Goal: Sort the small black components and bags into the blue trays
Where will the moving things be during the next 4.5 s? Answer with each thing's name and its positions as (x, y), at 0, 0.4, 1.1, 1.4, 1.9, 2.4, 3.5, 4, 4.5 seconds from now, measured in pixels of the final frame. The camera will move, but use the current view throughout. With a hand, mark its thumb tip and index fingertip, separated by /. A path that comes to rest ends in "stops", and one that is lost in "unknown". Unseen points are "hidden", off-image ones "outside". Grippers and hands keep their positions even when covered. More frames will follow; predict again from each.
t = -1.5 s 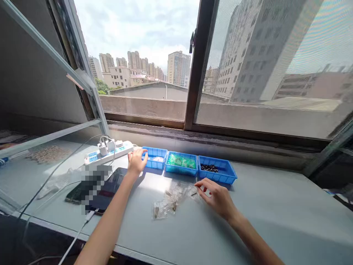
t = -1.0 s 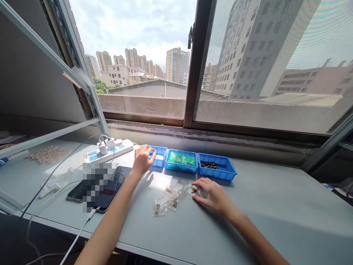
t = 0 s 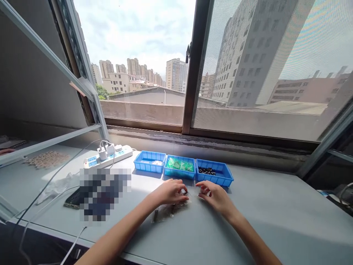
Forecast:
small clear bag with dark component: (193, 193) (191, 187) (191, 189) (192, 185) (149, 155) (138, 155) hidden hidden hidden
left hand: (187, 200)/(186, 195) (189, 195)/(186, 185) (186, 190)/(185, 189) (186, 188)/(187, 186) (149, 156)/(148, 155) (143, 158)/(147, 155) (151, 159)/(154, 161) (152, 159)/(153, 162) (171, 170)/(168, 171)
right hand: (201, 195)/(195, 188) (198, 188)/(192, 180) (195, 189)/(194, 193) (198, 185)/(194, 185) (200, 186)/(196, 184) (200, 187)/(196, 187) (199, 189)/(195, 188) (188, 209)/(182, 195) (187, 204)/(185, 198)

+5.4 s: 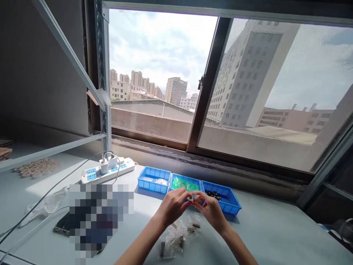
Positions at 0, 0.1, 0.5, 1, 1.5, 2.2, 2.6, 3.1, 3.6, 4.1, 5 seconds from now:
small clear bag with dark component: (192, 199) (193, 200) (191, 197) (185, 196) (145, 171) hidden hidden hidden hidden hidden hidden
small clear bag with dark component: (195, 225) (195, 225) (195, 225) (195, 225) (195, 225) (198, 220) (195, 216) (195, 200) (197, 199) (196, 200) (196, 203)
left hand: (190, 201)/(189, 201) (192, 201)/(191, 203) (190, 197)/(189, 197) (178, 192)/(179, 193) (143, 172)/(143, 168) (151, 175)/(154, 175) (158, 176)/(159, 175) (194, 200)/(191, 199) (191, 198)/(191, 197) (189, 200)/(191, 202) (195, 204)/(190, 204)
right hand: (190, 200)/(188, 197) (190, 200)/(188, 202) (197, 199)/(190, 201) (195, 203)/(192, 203) (199, 204)/(194, 201) (196, 217)/(195, 210) (195, 220)/(192, 214) (199, 200)/(194, 200) (202, 202)/(196, 206) (202, 201)/(194, 200) (203, 202)/(198, 201)

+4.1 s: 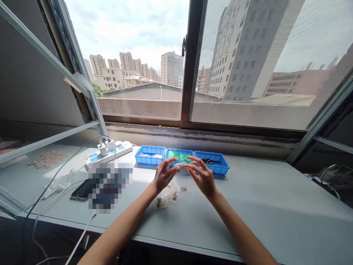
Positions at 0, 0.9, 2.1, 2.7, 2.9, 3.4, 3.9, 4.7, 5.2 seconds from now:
small clear bag with dark component: (183, 166) (184, 168) (142, 152) hidden hidden hidden hidden hidden hidden
small clear bag with dark component: (183, 189) (183, 189) (183, 189) (183, 189) (183, 189) (185, 184) (184, 171) (185, 165) (146, 150)
left hand: (177, 167)/(179, 169) (184, 170)/(180, 170) (139, 151)/(144, 148) (145, 151)/(147, 149) (151, 153)/(150, 156) (173, 162)/(169, 167) (177, 191)/(172, 184) (182, 166)/(181, 166) (147, 149)/(148, 150)
right hand: (188, 166)/(181, 167) (189, 167)/(186, 167) (186, 172)/(183, 173) (185, 173)/(182, 174) (180, 179)/(179, 182) (182, 189)/(184, 185) (188, 173)/(182, 168) (188, 164)/(185, 166) (186, 167)/(184, 168)

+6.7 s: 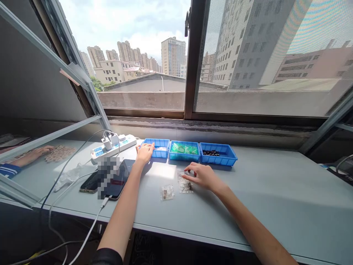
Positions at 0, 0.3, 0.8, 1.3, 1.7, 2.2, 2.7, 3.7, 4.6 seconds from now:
small clear bag with dark component: (183, 177) (183, 177) (183, 177) (183, 177) (183, 177) (183, 176) (188, 156) (192, 157) (158, 147)
left hand: (153, 145)/(157, 153) (152, 144)/(156, 151) (152, 146)/(153, 153) (144, 144)/(148, 142) (148, 146)/(153, 147) (157, 145)/(158, 142) (187, 160)/(186, 158) (184, 157)/(185, 155) (158, 143)/(159, 143)
right hand: (183, 175)/(184, 174) (183, 175)/(185, 175) (183, 175)/(185, 175) (183, 175)/(184, 175) (184, 176)/(184, 175) (186, 179)/(185, 172) (191, 156)/(192, 158) (196, 158)/(195, 161) (192, 163)/(188, 163)

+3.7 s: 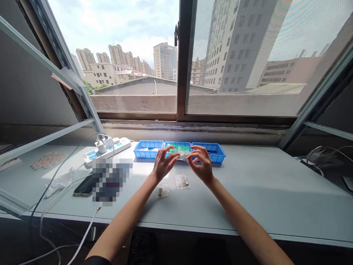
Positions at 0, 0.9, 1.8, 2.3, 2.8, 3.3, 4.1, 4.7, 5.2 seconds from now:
small clear bag with dark component: (184, 155) (152, 148) hidden hidden hidden hidden hidden hidden hidden
small clear bag with dark component: (184, 181) (184, 181) (187, 171) (181, 159) (182, 154) (175, 152) (136, 145) hidden hidden
small clear bag with dark component: (179, 183) (179, 183) (179, 183) (179, 183) (179, 183) (179, 183) (179, 183) (179, 183) (182, 174)
left hand: (177, 156)/(178, 155) (153, 145)/(153, 145) (167, 149)/(167, 153) (181, 159)/(181, 158) (177, 157)/(178, 158) (173, 151)/(173, 156) (134, 141)/(136, 141) (136, 149)/(140, 142) (146, 146)/(147, 148)
right hand: (188, 157)/(187, 160) (185, 163)/(182, 162) (182, 179)/(183, 173) (186, 159)/(184, 161) (188, 155)/(186, 160) (186, 157)/(183, 153) (181, 163)/(179, 163) (181, 167)/(179, 169) (182, 170)/(181, 169)

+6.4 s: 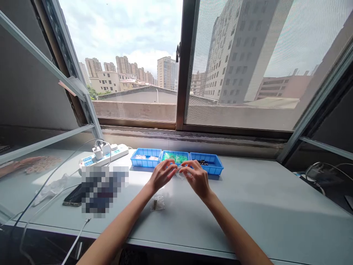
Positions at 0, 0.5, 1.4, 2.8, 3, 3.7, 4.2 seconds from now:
small clear bag with dark component: (180, 172) (161, 154) hidden hidden hidden hidden hidden
small clear bag with dark component: (158, 203) (158, 203) (159, 203) (168, 185) (175, 180) (176, 171) (191, 164)
left hand: (176, 169)/(177, 169) (157, 153)/(159, 155) (156, 155)/(156, 154) (167, 170)/(166, 172) (174, 172)/(169, 175) (175, 172)/(172, 160) (177, 173)/(173, 160)
right hand: (183, 169)/(179, 174) (184, 165)/(184, 156) (157, 208)/(158, 198) (170, 182)/(168, 179) (174, 179)/(173, 177) (180, 172)/(177, 171) (187, 162)/(185, 160)

